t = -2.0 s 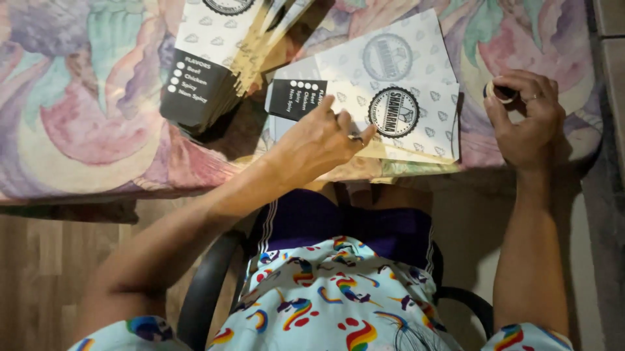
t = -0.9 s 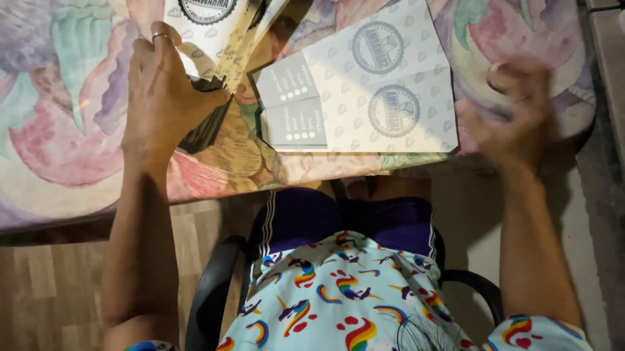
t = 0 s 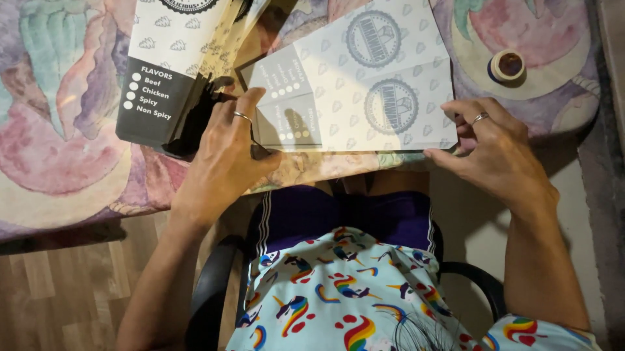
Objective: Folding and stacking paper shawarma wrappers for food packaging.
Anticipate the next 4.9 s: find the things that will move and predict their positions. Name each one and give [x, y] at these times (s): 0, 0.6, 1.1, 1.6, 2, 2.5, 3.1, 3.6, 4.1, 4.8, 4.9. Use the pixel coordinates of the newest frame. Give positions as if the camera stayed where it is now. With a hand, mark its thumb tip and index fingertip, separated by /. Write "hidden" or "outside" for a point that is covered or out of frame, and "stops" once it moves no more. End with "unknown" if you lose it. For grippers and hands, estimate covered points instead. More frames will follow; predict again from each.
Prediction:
unfolded shawarma wrapper sheet: [353, 86] [350, 88] [347, 88] [343, 89] [341, 87] [340, 88] [341, 86] [333, 85] [331, 81] [328, 71] [328, 68]
left hand: [281, 157]/[263, 91] [280, 155]/[267, 121] [274, 158]/[269, 121] [276, 156]/[269, 121] [277, 155]/[271, 124] [301, 144]/[293, 140] [293, 139]/[293, 138] [289, 142]/[288, 141] [280, 146]/[275, 143] [275, 132]/[263, 138] [276, 132]/[263, 138]
right hand: [432, 152]/[446, 108] [367, 152]/[370, 137] [371, 151]/[367, 138] [371, 143]/[370, 136] [370, 137]/[374, 136] [371, 137]/[375, 135] [372, 136]/[377, 136] [331, 146]/[332, 144] [328, 141]/[332, 145] [326, 134]/[332, 138] [326, 133]/[332, 137]

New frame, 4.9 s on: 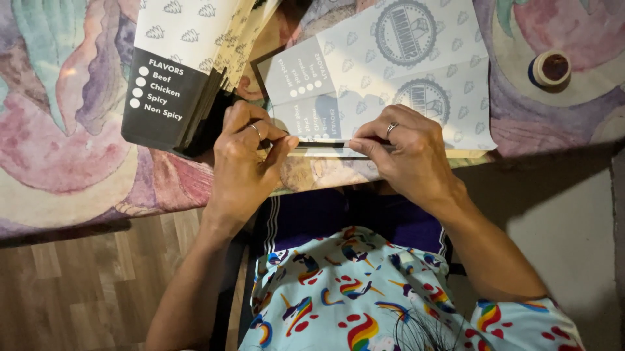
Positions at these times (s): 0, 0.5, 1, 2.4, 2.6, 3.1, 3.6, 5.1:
unfolded shawarma wrapper sheet: [377, 81] [378, 78] [378, 78] [380, 82] [380, 80] [381, 82] [380, 83] [390, 82]
left hand: [295, 134]/[282, 140] [298, 132]/[283, 139] [292, 131]/[303, 142] [359, 191]/[358, 143] [352, 196]/[363, 144] [345, 204]/[375, 145] [345, 203]/[378, 145] [315, 160]/[406, 142]
right hand: [350, 137]/[356, 141] [351, 139]/[355, 137] [355, 141]/[357, 137] [391, 144]/[392, 135] [390, 145]/[396, 140] [413, 144]/[417, 142] [413, 150]/[420, 145] [476, 142]/[488, 134]

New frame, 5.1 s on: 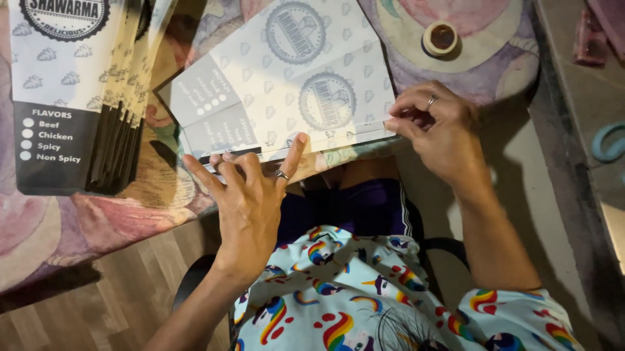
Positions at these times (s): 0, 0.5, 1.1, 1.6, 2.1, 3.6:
left hand: [232, 172]/[307, 138] [246, 173]/[307, 137] [247, 173]/[306, 137] [252, 174]/[304, 135] [257, 176]/[305, 134] [279, 166]/[276, 150]
right hand: [386, 123]/[392, 113] [416, 49]/[421, 40] [368, 143]/[373, 135] [352, 147]/[358, 145] [325, 158]/[328, 147] [299, 158]/[292, 148]

